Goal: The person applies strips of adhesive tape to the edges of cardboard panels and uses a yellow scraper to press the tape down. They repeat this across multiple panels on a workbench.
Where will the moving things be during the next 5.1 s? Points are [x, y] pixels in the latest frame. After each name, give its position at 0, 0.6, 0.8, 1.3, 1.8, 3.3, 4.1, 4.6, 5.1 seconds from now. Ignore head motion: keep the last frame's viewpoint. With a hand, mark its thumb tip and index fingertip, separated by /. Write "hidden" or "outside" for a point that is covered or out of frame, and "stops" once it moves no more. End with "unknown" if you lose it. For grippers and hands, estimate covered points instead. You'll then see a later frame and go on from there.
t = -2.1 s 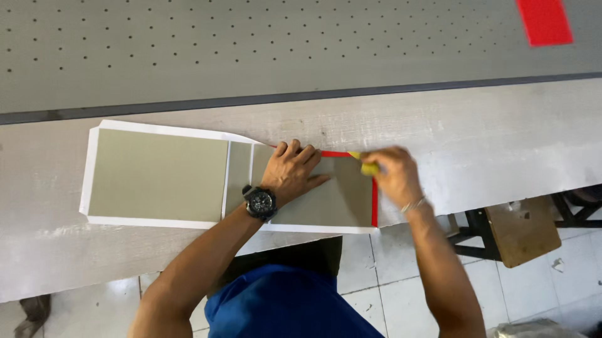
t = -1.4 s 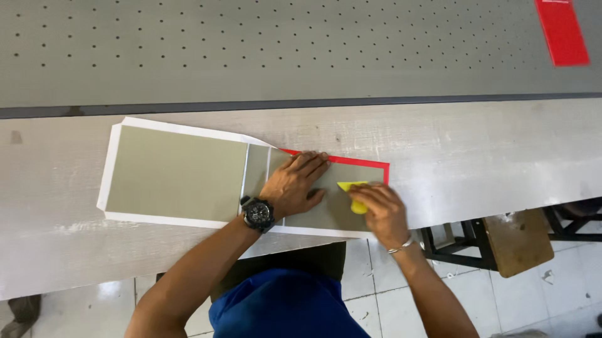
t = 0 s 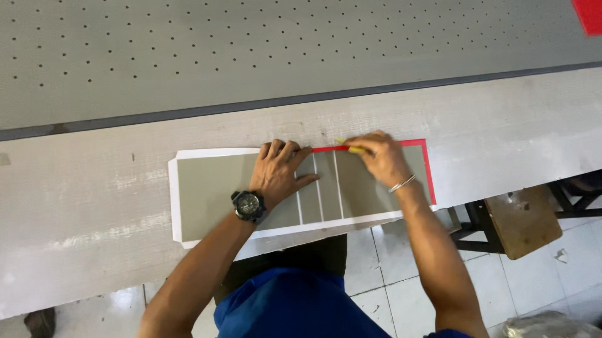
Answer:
yellow plastic scraper: [353, 147] [320, 172] [361, 167] [310, 157] [362, 131] [322, 140] [307, 180] [334, 170] [335, 165]
cardboard panel with red cover: [309, 189] [308, 186] [308, 187] [304, 188] [352, 178] [352, 182] [358, 186] stops
left hand: [316, 179]/[310, 150] [302, 188]/[302, 157] [300, 188]/[298, 158] [292, 183]/[289, 150] [304, 176]/[292, 146] [277, 188]/[270, 140] [255, 200]/[232, 127] [133, 54]/[109, 43] [94, 192]/[35, 184]
right hand: [354, 150]/[347, 146] [330, 175]/[319, 170] [360, 166]/[355, 164] [310, 163]/[312, 158] [359, 138]/[359, 133] [315, 143]/[312, 138] [303, 186]/[297, 179] [334, 175]/[339, 178] [333, 169]/[339, 166]

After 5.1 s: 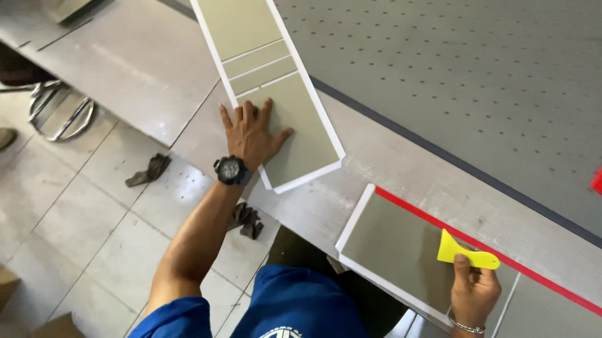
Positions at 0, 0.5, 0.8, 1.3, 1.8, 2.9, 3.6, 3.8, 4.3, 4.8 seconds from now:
yellow plastic scraper: [465, 253] [458, 254] [471, 251] [392, 200] outside outside [527, 290] outside outside outside
cardboard panel with red cover: [484, 296] [484, 296] [484, 296] [482, 292] [452, 280] [456, 209] [419, 242] [417, 240] [388, 248] [377, 242]
cardboard panel with red cover: [259, 70] [173, 96] [174, 91] [251, 134] stops
left hand: [291, 130]/[267, 99] [231, 122]/[198, 113] [315, 141]/[301, 111] [380, 232]/[391, 197] [402, 221]/[395, 197] [444, 255]/[445, 251] [434, 263]/[457, 256] [431, 267]/[457, 258] [464, 278]/[476, 269] [526, 298]/[588, 306]
right hand: [461, 256]/[466, 258] [454, 255]/[458, 251] [468, 255]/[475, 253] [389, 211]/[391, 202] outside outside [527, 299]/[542, 296] outside outside outside

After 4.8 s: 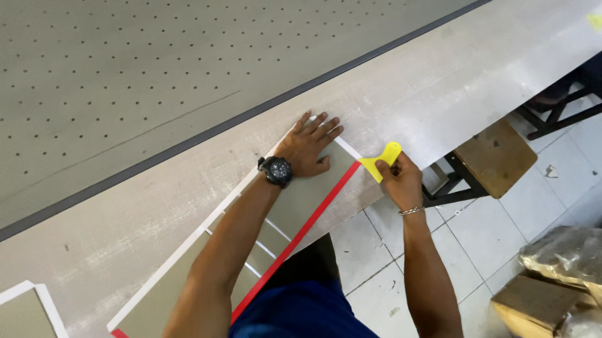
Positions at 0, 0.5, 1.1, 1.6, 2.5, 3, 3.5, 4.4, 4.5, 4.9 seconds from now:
yellow plastic scraper: [380, 161] [362, 149] [321, 188] [331, 121] [372, 134] [344, 170] [351, 202] [330, 185] [343, 184] [368, 154]
cardboard panel with red cover: [242, 238] [242, 237] [242, 241] [242, 237] [241, 225] [242, 224] [238, 217] [243, 211] stops
left hand: [327, 159]/[344, 127] [327, 160]/[337, 139] [322, 146]/[327, 145] [307, 132]/[316, 124] [304, 187]/[279, 150] [304, 198]/[290, 177] [298, 199]/[289, 182] [297, 183]/[288, 168] stops
right hand: [380, 164]/[385, 160] [361, 153]/[369, 154] [323, 191]/[318, 186] [324, 127]/[323, 122] [366, 137]/[371, 133] [351, 175]/[338, 169] [361, 205]/[348, 200] [339, 186]/[327, 186] [350, 185]/[342, 185] [366, 160]/[371, 160]

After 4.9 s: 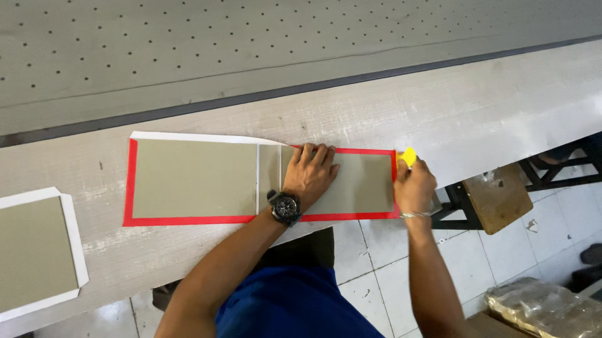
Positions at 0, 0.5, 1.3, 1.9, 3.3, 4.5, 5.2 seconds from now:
yellow plastic scraper: [406, 157] [345, 152] [354, 168] [364, 165] [334, 146] [337, 137] [271, 156]
cardboard panel with red cover: [266, 181] [266, 180] [313, 183] [318, 178] [365, 172] [369, 169] [370, 165]
left hand: [337, 165]/[332, 150] [326, 163]/[329, 150] [328, 171]/[316, 147] [313, 187]/[308, 154] [311, 171]/[304, 149] [303, 189]/[295, 160] [299, 227]/[289, 200]
right hand: [402, 162]/[407, 163] [344, 157]/[346, 158] [358, 174]/[349, 168] [362, 168]/[359, 160] [338, 148]/[331, 143] [332, 138]/[324, 132] [282, 156]/[264, 153]

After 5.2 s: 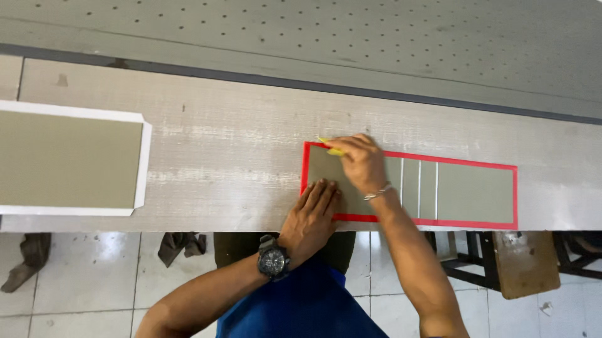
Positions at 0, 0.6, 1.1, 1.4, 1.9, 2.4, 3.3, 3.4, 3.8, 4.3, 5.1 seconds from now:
yellow plastic scraper: [332, 147] [291, 170] [404, 145] [553, 191] [503, 175] [430, 62] [477, 177] [490, 217] [461, 217] [420, 192] [454, 231]
cardboard panel with red cover: [412, 188] [410, 190] [398, 192] [400, 189] [373, 161] outside outside stops
cardboard panel with red cover: [66, 160] [66, 160] [66, 160] [66, 160] [66, 160] outside [309, 186] [311, 183] [297, 190] stops
left hand: [337, 222]/[338, 193] [333, 229]/[329, 205] [344, 221]/[344, 189] [346, 220]/[346, 189] [298, 181]/[293, 145] [56, 160]/[2, 149] [369, 212]/[364, 184] [379, 206]/[374, 184] [423, 173]/[452, 154] [434, 166]/[437, 170] [426, 156]/[431, 158]
right hand: [342, 151]/[327, 143] [303, 175]/[286, 169] [401, 157]/[412, 147] [546, 193]/[554, 197] [499, 174]/[496, 174] [437, 64]/[430, 56] [468, 172]/[474, 167] [484, 210]/[489, 208] [456, 208]/[459, 210] [418, 200]/[418, 191] [445, 230]/[445, 227]

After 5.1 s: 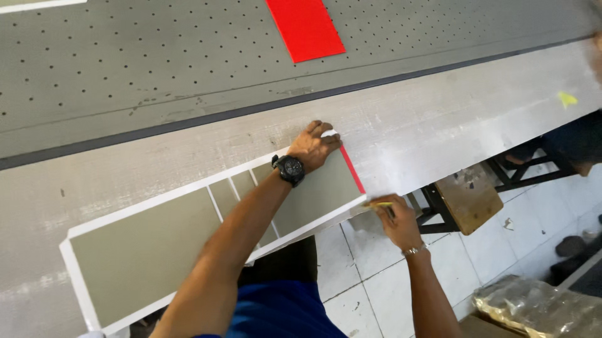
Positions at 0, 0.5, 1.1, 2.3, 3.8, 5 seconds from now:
yellow plastic scraper: [380, 204] [346, 141] [353, 131] [330, 145] [328, 154] [397, 134]
cardboard panel with red cover: [229, 222] [225, 227] [225, 225] [220, 227] [230, 226] [317, 185]
cardboard panel with white borders: hidden hidden hidden hidden outside [14, 142]
left hand: [333, 145]/[339, 145] [329, 153]/[327, 156] [305, 194]/[281, 158] [306, 192]/[291, 168] [212, 79]/[198, 49] outside
right hand: [373, 206]/[372, 203] [343, 140]/[348, 137] [352, 137]/[352, 133] [327, 153]/[328, 147] [326, 152]/[326, 154] [396, 132]/[398, 136]

